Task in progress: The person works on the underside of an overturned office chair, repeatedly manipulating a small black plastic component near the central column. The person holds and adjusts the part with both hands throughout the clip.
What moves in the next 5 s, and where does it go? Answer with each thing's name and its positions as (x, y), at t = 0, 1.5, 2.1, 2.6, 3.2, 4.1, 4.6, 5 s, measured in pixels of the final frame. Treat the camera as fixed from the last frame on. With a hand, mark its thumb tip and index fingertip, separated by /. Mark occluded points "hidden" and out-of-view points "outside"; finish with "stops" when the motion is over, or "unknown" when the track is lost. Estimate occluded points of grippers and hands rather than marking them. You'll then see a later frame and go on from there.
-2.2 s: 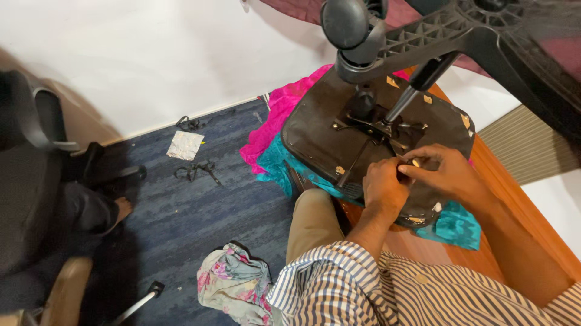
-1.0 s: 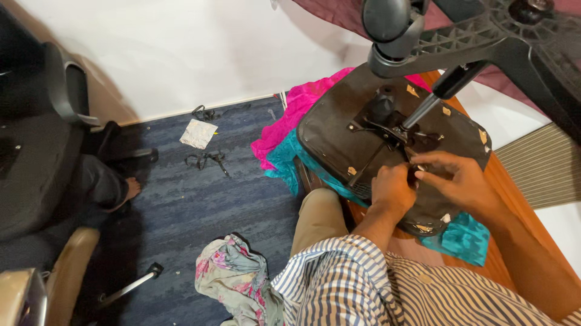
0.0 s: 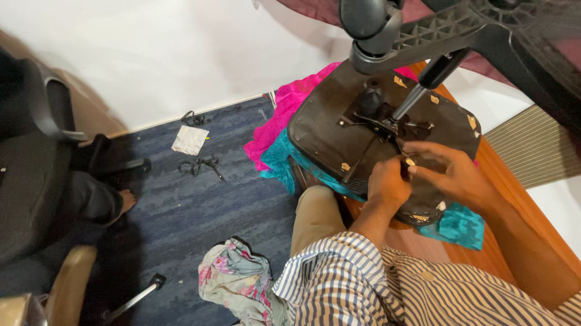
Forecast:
left hand: (410, 173)/(410, 161) (410, 178)/(408, 159) (413, 178)/(411, 163) (412, 175)/(409, 159) (412, 175)/(402, 165) (414, 178)/(414, 165) (415, 176)/(413, 165) (421, 183)/(412, 170)
right hand: (413, 172)/(408, 149) (415, 176)/(409, 159) (410, 171)/(413, 159) (413, 171)/(407, 155) (406, 167)/(407, 155) (416, 169)/(410, 153) (418, 170)/(416, 158) (415, 170)/(421, 162)

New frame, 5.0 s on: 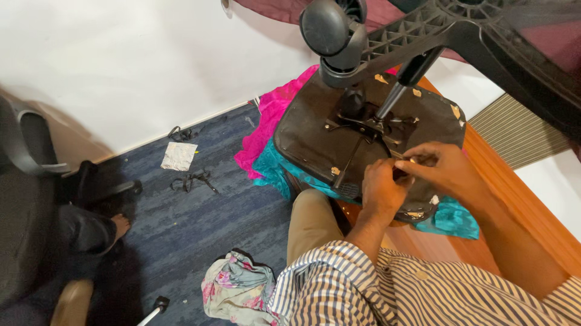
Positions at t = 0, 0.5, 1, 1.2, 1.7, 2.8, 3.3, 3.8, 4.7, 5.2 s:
dark red-handled screwdriver: (403, 167) (402, 165) (401, 168) (404, 168) (400, 170) (403, 166) (456, 185) (452, 200) (446, 203) (443, 197)
left hand: (410, 178)/(401, 166) (403, 171)/(399, 161) (403, 176)/(405, 164) (402, 179)/(401, 171) (402, 179)/(400, 168) (407, 173)/(404, 162) (443, 198)/(447, 182) (424, 214)/(425, 193) (426, 228)/(423, 205) (421, 229)/(419, 203)
right hand: (403, 167)/(408, 157) (400, 170)/(400, 154) (401, 172)/(395, 159) (398, 174)/(396, 157) (401, 177)/(392, 160) (402, 172)/(404, 156) (469, 186)/(473, 170) (465, 198)/(468, 184) (457, 203)/(461, 187) (456, 195)/(458, 179)

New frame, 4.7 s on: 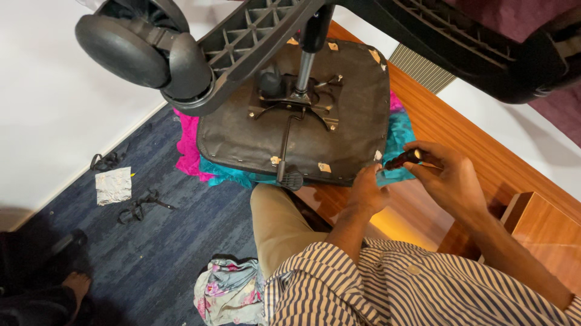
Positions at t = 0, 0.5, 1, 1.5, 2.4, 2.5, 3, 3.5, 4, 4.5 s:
left hand: (386, 187)/(379, 164) (383, 190)/(375, 163) (380, 191)/(373, 164) (379, 194)/(373, 166) (405, 158)/(396, 151) (409, 162)/(403, 160) (403, 158)/(403, 146) (403, 160)/(405, 147) (404, 159)/(405, 141) (399, 158)/(400, 144)
right hand: (407, 166)/(408, 146) (404, 160)/(402, 140) (405, 159)/(405, 138) (404, 155)/(405, 135) (401, 160)/(407, 146) (402, 154)/(415, 150) (401, 158)/(397, 136) (403, 158)/(396, 145) (407, 157)/(401, 139) (410, 156)/(397, 139)

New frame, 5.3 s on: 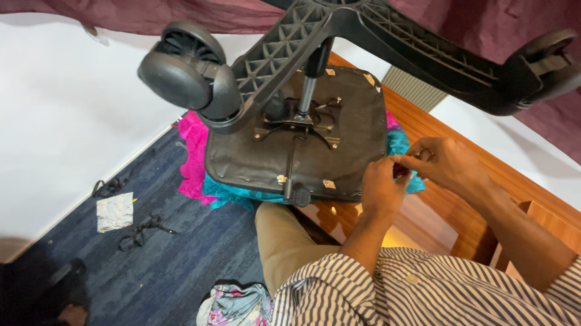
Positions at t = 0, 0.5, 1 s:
left hand: (408, 176)/(403, 166) (402, 173)/(399, 161) (411, 181)/(399, 154)
right hand: (406, 165)/(416, 161) (397, 177)/(395, 150) (401, 174)/(402, 160)

